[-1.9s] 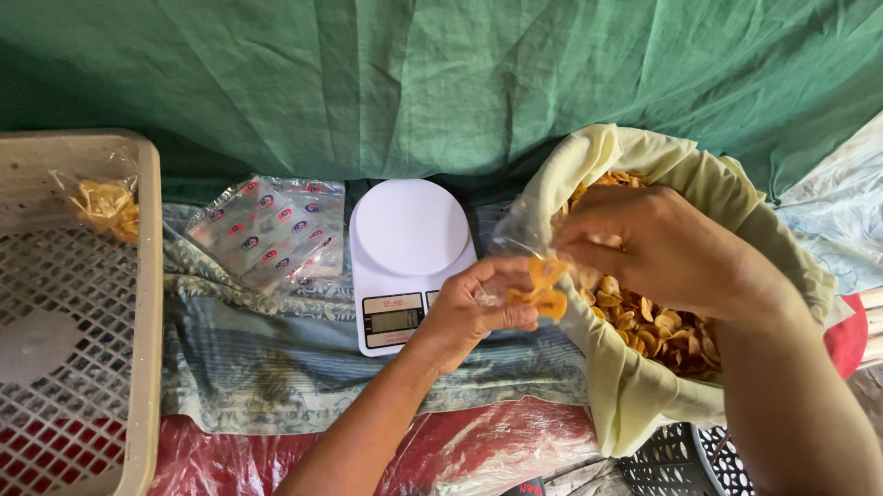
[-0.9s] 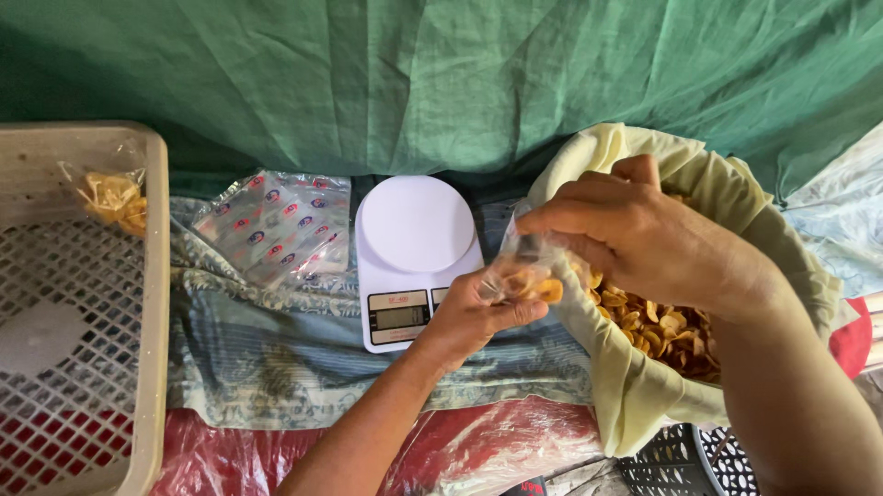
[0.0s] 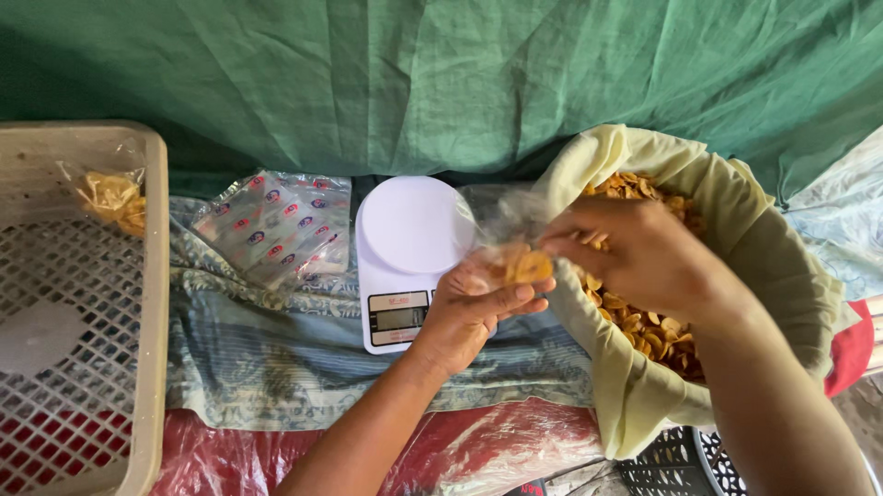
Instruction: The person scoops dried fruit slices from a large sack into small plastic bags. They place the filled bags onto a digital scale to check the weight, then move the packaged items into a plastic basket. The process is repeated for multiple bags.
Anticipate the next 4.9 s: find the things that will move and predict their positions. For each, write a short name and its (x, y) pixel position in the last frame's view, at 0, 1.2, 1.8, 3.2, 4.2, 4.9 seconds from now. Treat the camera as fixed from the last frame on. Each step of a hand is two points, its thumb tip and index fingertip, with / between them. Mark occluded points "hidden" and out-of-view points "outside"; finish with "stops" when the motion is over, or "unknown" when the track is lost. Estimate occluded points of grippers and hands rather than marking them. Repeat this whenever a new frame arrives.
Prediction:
small clear plastic bag of fruit slices: (516, 251) (525, 266) (529, 280) (554, 287) (544, 291) (552, 285)
dried fruit slice: hidden (605, 206) (540, 276) hidden hidden hidden
dried fruit slice: hidden hidden hidden (655, 240) (561, 272) hidden
left hand: (521, 292)/(524, 248) (535, 310)/(526, 285) (537, 308)/(521, 281) (539, 325)/(536, 291) (539, 322)/(535, 282) (546, 324)/(547, 300)
right hand: (555, 252)/(550, 237) (624, 201)/(617, 198) (542, 272)/(548, 269) (662, 238)/(669, 233) (582, 269)/(564, 266) (632, 212)/(629, 204)

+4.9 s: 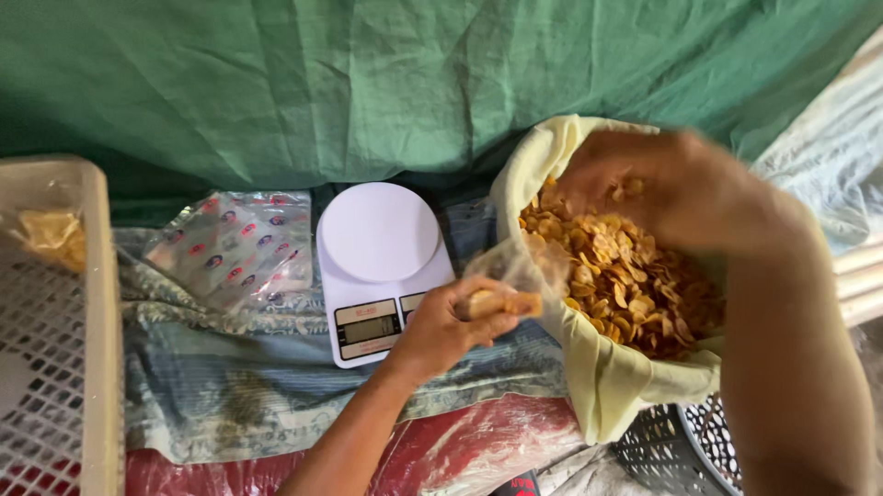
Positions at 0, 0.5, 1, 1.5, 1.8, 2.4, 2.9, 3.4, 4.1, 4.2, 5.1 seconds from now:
dried fruit slice: hidden hidden (559, 215) (506, 258) (505, 282) hidden hidden hidden hidden hidden hidden
left hand: (513, 322)/(513, 297) (511, 316)/(506, 289) (511, 321)/(505, 292) (509, 323)/(505, 293) (508, 321)/(504, 294) (508, 321)/(507, 292) (506, 314)/(502, 281) (505, 319)/(500, 281) (504, 319)/(504, 290) stops
right hand: (580, 204)/(576, 197) (609, 223)/(605, 215) (597, 220)/(602, 198) (529, 265)/(534, 256) (538, 283)/(528, 261) (588, 193)/(586, 178) (560, 286)/(554, 262) (566, 275)/(560, 252) (585, 250)/(578, 242) (587, 249)/(582, 242) (651, 231)/(632, 215)

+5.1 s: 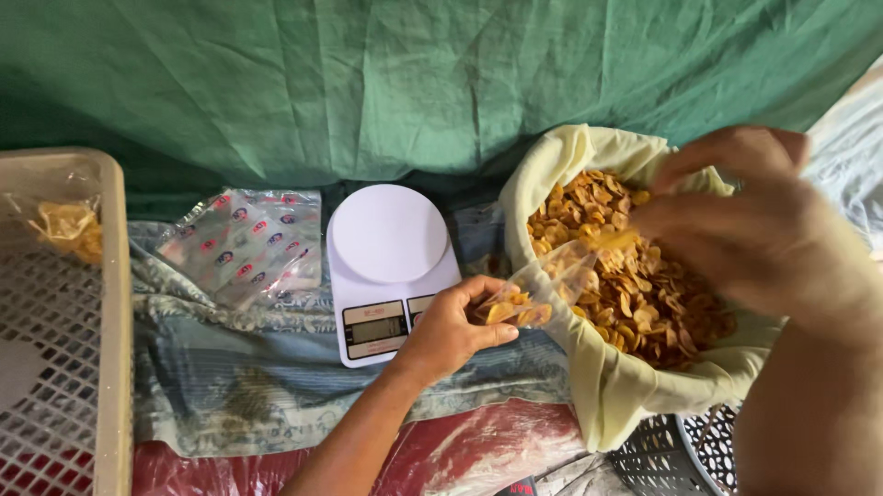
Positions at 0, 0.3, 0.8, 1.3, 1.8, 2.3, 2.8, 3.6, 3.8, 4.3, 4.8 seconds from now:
small clear plastic bag of fruit slices: (534, 289) (524, 299) (528, 294) (508, 294) (522, 289) (526, 277) (522, 284) (523, 274) (515, 271) (522, 274) (526, 278)
dried fruit slice: (615, 240) (533, 282) (548, 294) hidden hidden hidden hidden hidden hidden hidden hidden
left hand: (517, 336)/(513, 297) (518, 338)/(516, 300) (513, 327)/(511, 292) (518, 332)/(512, 292) (520, 329)/(517, 296) (516, 319)/(509, 294) (518, 322)/(514, 291) (515, 314)/(511, 286) (508, 308)/(505, 283) (514, 313)/(509, 290) (515, 321)/(510, 295)
right hand: (663, 240)/(645, 224) (585, 275)/(558, 274) (571, 316)/(552, 267) (552, 279)/(559, 271) (576, 270)/(563, 245) (596, 277)/(595, 269) (590, 279)/(583, 257) (580, 217)/(572, 216) (572, 224)/(574, 214) (575, 235)/(558, 221) (630, 236)/(623, 218)

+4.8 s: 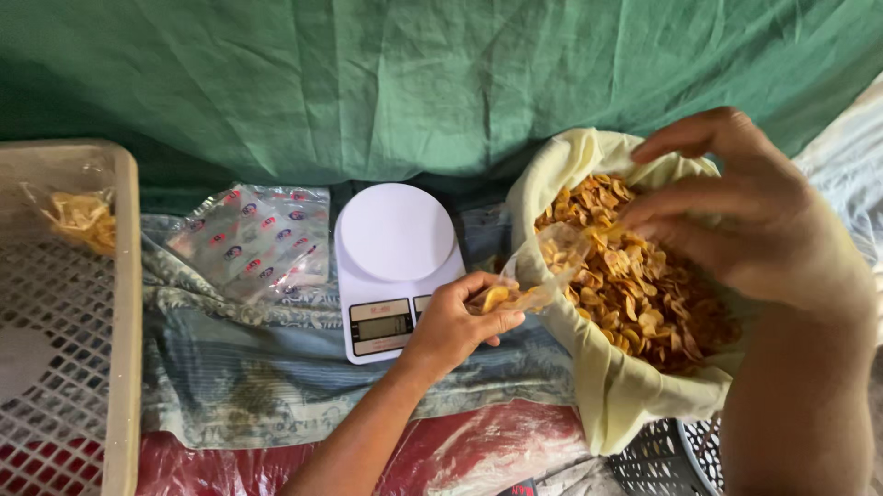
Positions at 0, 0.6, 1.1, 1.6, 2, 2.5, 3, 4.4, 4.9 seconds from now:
small clear plastic bag of fruit slices: (533, 276) (531, 278) (523, 278) (524, 268) (522, 268) (515, 264) stops
dried fruit slice: (606, 231) (535, 278) hidden hidden hidden hidden hidden hidden hidden
right hand: (641, 234)/(634, 217) (582, 290)/(562, 258) (569, 279)/(563, 262) (587, 234)/(601, 231) (591, 241)/(607, 235) (603, 238)/(613, 232) (609, 228)/(614, 223) (578, 249)/(567, 233) (621, 205)/(613, 197)

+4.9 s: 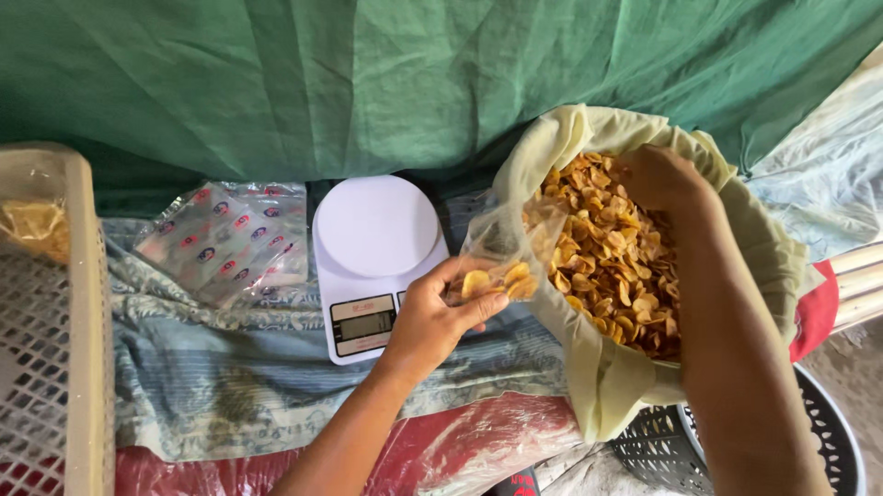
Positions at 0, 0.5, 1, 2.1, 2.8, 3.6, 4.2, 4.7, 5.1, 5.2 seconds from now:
small clear plastic bag of fruit slices: (509, 256) (509, 257) (507, 258) (515, 265) (508, 272) (510, 266) (506, 257) (510, 268) (514, 279) (513, 278)
dried fruit slice: hidden hidden hidden (567, 190) (516, 248) hidden hidden hidden hidden hidden
dried fruit slice: hidden hidden hidden hidden hidden hidden hidden (617, 196) (529, 251) (520, 252)
left hand: (504, 300)/(499, 274) (505, 297)/(499, 274) (503, 298)/(497, 275) (507, 311)/(499, 279) (506, 314)/(500, 277) (505, 298)/(510, 275) (501, 297)/(501, 269) (511, 311)/(506, 268) (512, 321)/(503, 274) (512, 323)/(504, 276)
right hand: (618, 188)/(610, 179) (588, 204)/(585, 211) (640, 209)/(642, 211) (609, 193)/(607, 170) (560, 232)/(541, 207) (582, 206)/(574, 186) (626, 233)/(622, 232) (629, 197)/(620, 184) (560, 251)/(547, 232) (542, 253)/(533, 241)

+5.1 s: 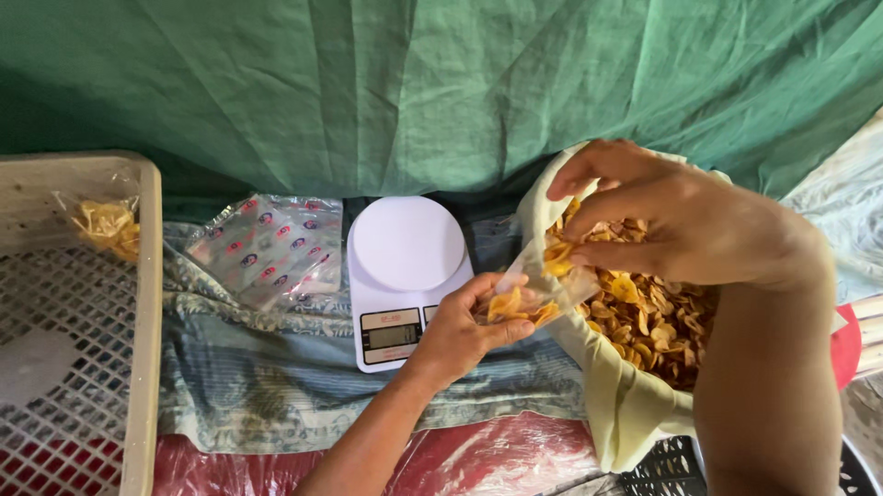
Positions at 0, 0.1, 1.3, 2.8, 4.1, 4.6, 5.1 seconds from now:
left hand: (533, 329)/(525, 285) (533, 330)/(525, 287) (530, 319)/(523, 279) (536, 341)/(534, 286) (540, 342)/(540, 298) (530, 327)/(526, 293) (536, 330)/(532, 295)
right hand: (586, 259)/(575, 241) (568, 261)/(561, 250) (635, 222)/(637, 210) (570, 286)/(568, 283) (622, 193)/(610, 177) (628, 254)/(629, 250) (640, 231)/(638, 227)

